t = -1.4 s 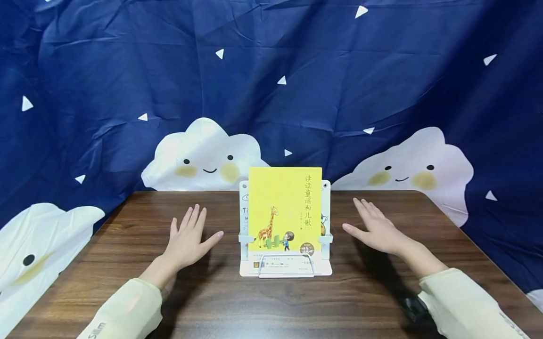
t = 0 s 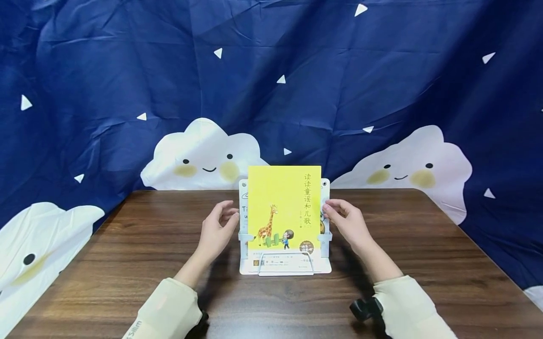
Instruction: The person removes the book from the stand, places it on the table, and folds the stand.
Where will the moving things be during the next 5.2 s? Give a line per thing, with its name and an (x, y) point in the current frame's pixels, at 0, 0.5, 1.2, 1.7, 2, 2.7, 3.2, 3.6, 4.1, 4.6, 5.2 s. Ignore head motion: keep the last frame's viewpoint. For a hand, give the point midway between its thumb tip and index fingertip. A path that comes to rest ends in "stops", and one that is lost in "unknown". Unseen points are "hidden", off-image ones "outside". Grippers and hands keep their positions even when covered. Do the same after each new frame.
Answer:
yellow children's book: (285, 216) (285, 216) (284, 215) (284, 215) (284, 215) (286, 201) (290, 188) (294, 179) (313, 177) (338, 188) (363, 208)
left hand: (242, 208) (253, 214) (255, 218) (255, 218) (255, 217) (255, 204) (257, 193) (261, 183) (278, 181) (300, 190) (324, 206)
right hand: (331, 205) (327, 212) (325, 214) (325, 215) (324, 216) (327, 201) (332, 188) (342, 179) (362, 177) (387, 187) (412, 203)

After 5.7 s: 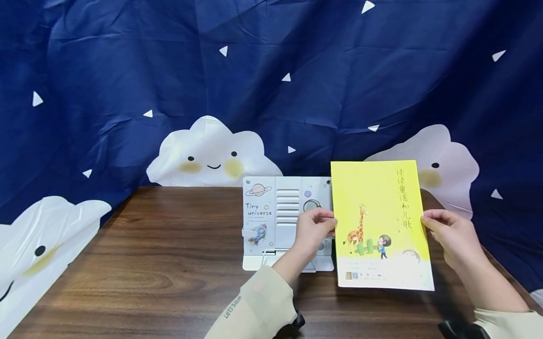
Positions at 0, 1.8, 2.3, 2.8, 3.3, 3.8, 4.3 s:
yellow children's book: (379, 223) (392, 259) (391, 262) (393, 263) stops
left hand: (342, 219) (360, 254) (360, 257) stops

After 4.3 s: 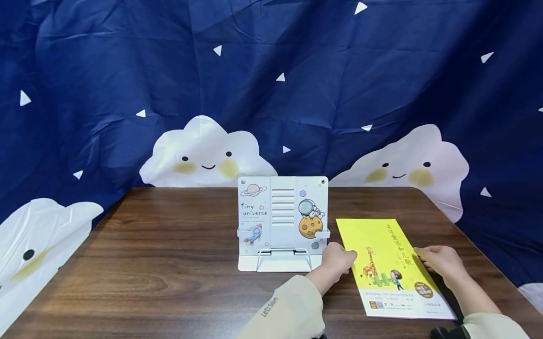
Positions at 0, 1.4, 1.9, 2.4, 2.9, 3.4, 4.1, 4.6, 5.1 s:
left hand: (357, 257) (348, 248) (324, 243) (293, 233) (269, 227) (251, 224) (241, 221) (247, 219) (249, 221)
right hand: (424, 252) (401, 231) (383, 229) (369, 229) (352, 226) (340, 225) (332, 223) stops

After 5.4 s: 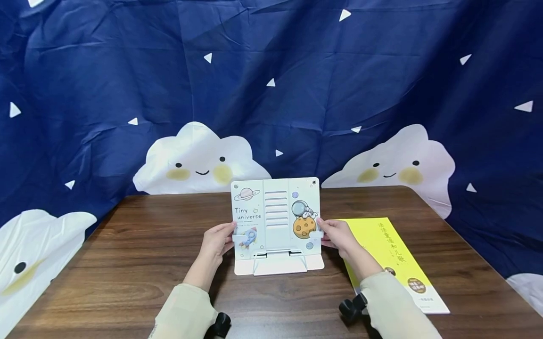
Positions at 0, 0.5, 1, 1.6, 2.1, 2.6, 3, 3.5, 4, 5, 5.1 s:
white folding book stand: (276, 224) (274, 223) (273, 223) (270, 224) (267, 226) (266, 226) (265, 227) (265, 228) (263, 230) (260, 234) (261, 234)
left hand: (244, 224) (242, 225) (241, 227) (240, 233) (240, 240) (240, 245) (244, 249) (252, 255) (258, 260) (270, 267) (271, 268)
right hand: (322, 223) (320, 220) (318, 218) (314, 214) (310, 211) (306, 208) (302, 206) (296, 203) (289, 201) (277, 202) (275, 202)

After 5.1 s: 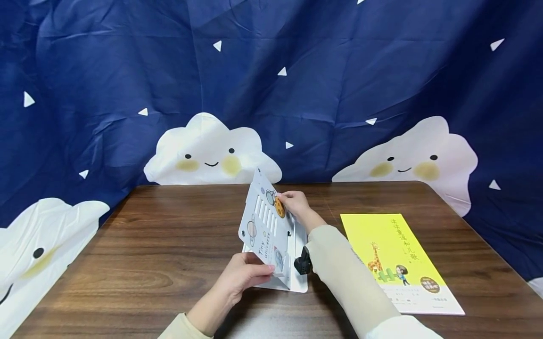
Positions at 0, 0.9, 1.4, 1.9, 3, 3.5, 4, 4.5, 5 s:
left hand: (279, 263) (282, 265) (281, 265) (274, 262) (269, 234) stops
right hand: (284, 196) (280, 196) (281, 197) (289, 196) (273, 247) (272, 252) (275, 253) (276, 253) (279, 253)

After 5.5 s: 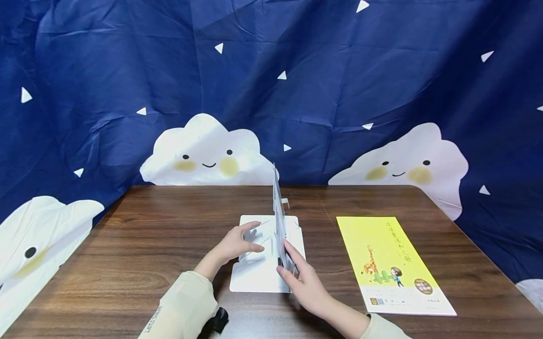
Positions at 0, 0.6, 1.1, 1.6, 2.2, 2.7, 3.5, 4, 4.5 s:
left hand: (269, 235) (270, 235) (273, 238) (275, 242) (275, 244) (277, 244) (277, 245) (275, 237) (266, 213)

